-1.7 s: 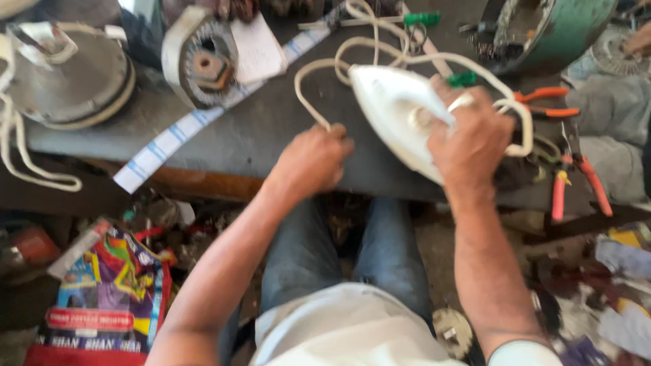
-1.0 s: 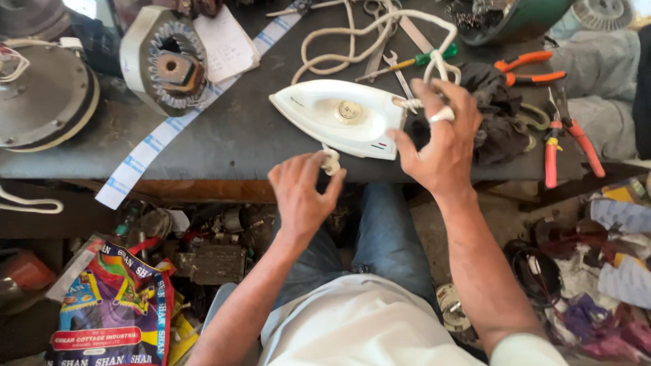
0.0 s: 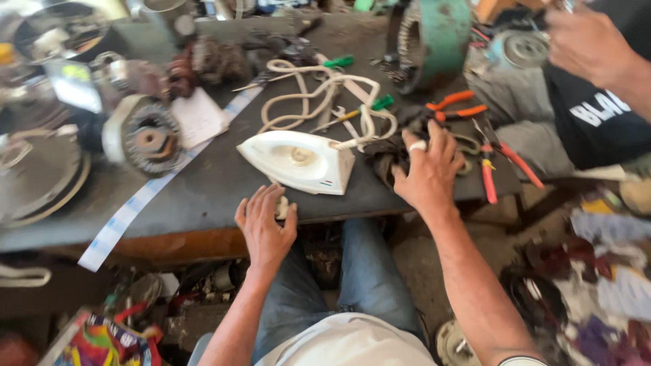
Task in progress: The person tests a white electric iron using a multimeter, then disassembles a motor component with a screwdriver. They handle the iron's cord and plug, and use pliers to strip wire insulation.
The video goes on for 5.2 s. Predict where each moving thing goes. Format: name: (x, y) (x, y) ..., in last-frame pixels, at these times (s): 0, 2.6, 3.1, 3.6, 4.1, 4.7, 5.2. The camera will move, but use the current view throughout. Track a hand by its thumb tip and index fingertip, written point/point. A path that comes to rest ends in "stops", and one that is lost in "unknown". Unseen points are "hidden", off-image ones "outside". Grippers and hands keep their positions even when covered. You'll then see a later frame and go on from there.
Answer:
white electric iron with cord: (299, 161) (299, 161) (299, 161) (299, 161) (333, 142) (326, 148) (306, 153)
right hand: (391, 167)/(402, 130) (380, 273)/(379, 264) (392, 258)/(392, 241) (354, 227)/(351, 203) (330, 146)/(322, 123) (328, 150)/(310, 113) (317, 157)/(290, 121)

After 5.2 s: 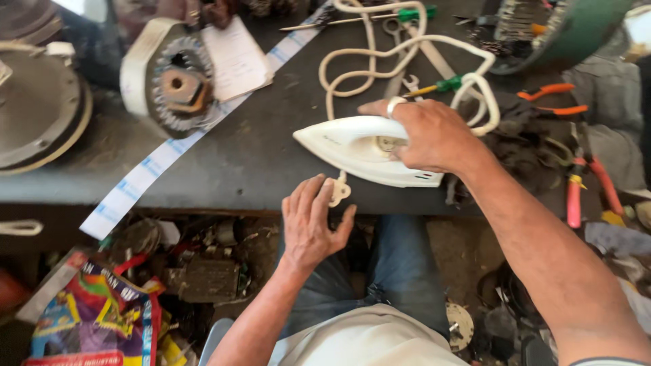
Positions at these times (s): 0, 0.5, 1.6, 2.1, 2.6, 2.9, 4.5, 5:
red test lead wires: hidden hidden (527, 267) (513, 269) (513, 279) (533, 296) outside outside
left hand: (349, 207)/(329, 180) (347, 208)/(327, 182) (541, 217)/(583, 192) unknown
right hand: (388, 157)/(360, 104) (390, 159)/(369, 101) (564, 275)/(560, 273) (545, 236)/(549, 242) (533, 244)/(534, 248) (593, 286)/(582, 284) outside outside

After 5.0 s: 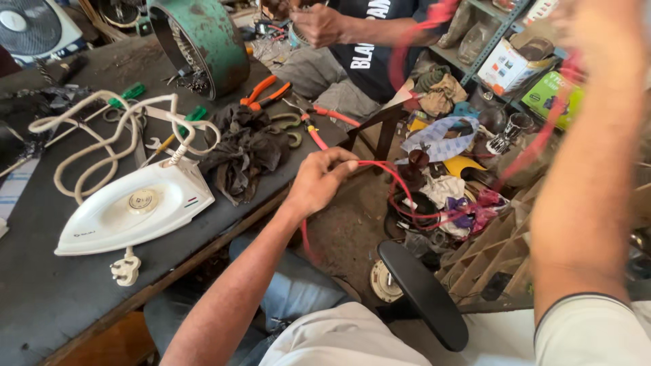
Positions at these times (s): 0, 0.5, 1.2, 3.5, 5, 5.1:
red test lead wires: (448, 211) (422, 129) (400, 128) (317, 134) (250, 327) (246, 320)
left hand: (354, 167)/(354, 167) (330, 169)/(334, 165) (341, 170)/(346, 158) (281, 183)/(291, 189) (273, 346)/(274, 341) (266, 348)/(268, 333)
right hand: outside/(517, 2) outside outside/(394, 1) (431, 69)/(432, 75) unknown

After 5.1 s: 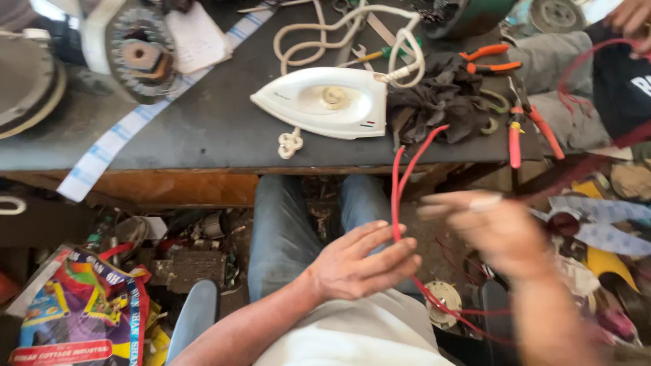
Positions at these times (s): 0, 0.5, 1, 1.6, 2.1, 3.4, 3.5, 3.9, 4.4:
red test lead wires: (399, 236) (344, 172) (294, 201) (304, 214) (300, 208) (302, 225) (296, 227) (296, 213) (298, 210)
left hand: (396, 267)/(413, 259) (352, 212)/(351, 204) (259, 201)/(252, 191) (228, 154)/(226, 143) (253, 163)/(250, 150) (263, 166)/(261, 151) (263, 167)/(261, 152) (258, 172)/(257, 158) (256, 171)/(254, 158)
right hand: (465, 212)/(449, 196) (348, 186)/(345, 183) (328, 169)/(326, 169) (387, 196)/(383, 185) (353, 167)/(349, 159) (364, 181)/(363, 174) (363, 183)/(362, 176) (347, 177)/(344, 168) (342, 175)/(339, 164)

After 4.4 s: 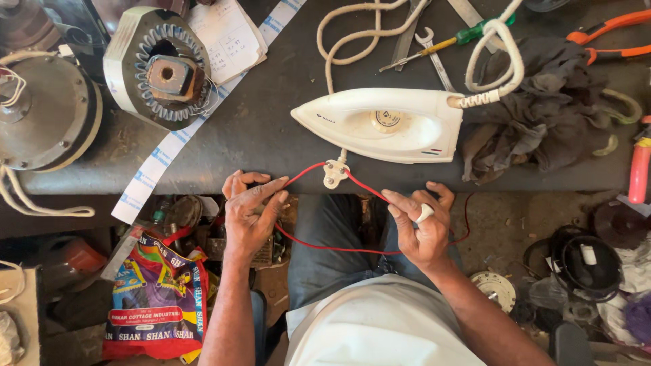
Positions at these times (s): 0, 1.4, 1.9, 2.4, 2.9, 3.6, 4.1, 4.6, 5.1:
left hand: (286, 196)/(282, 180) (288, 175)/(283, 162) (290, 175)/(284, 162) (288, 176)/(282, 162) (283, 195)/(281, 181) stops
right hand: (390, 205)/(386, 192) (399, 204)/(397, 193) (389, 208)/(388, 196) (400, 196)/(402, 185) (404, 196)/(406, 185) (393, 205)/(392, 194) stops

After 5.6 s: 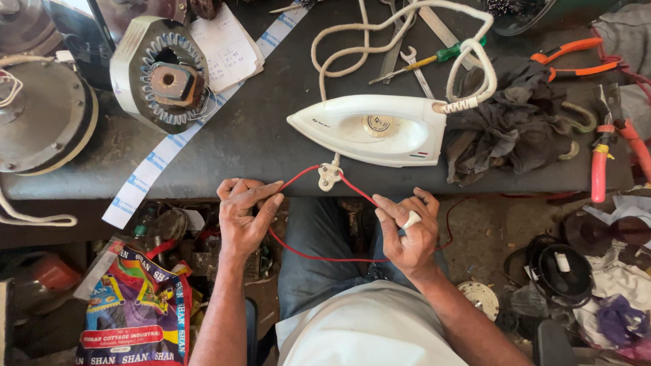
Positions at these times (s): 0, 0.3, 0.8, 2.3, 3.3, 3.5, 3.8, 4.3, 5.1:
white electric iron with cord: (372, 128) (372, 128) (372, 128) (372, 128) (372, 128) (372, 128) (399, 141) (370, 124) (315, 92)
red test lead wires: (323, 259) (324, 260) (325, 261) (468, 292) (565, 258) (565, 258) hidden hidden hidden
left hand: (282, 197)/(279, 184) (282, 197)/(279, 185) (280, 196)/(278, 183) outside/(415, 351) (367, 225)/(324, 192) (371, 205)/(327, 172) (336, 180)/(309, 157) (282, 114)/(246, 93) (326, 51)/(320, 35)
right hand: (381, 208)/(378, 196) (381, 208)/(379, 196) (380, 208)/(378, 196) (479, 362)/(494, 365) outside outside (481, 182)/(497, 151) (399, 122)/(410, 81) outside

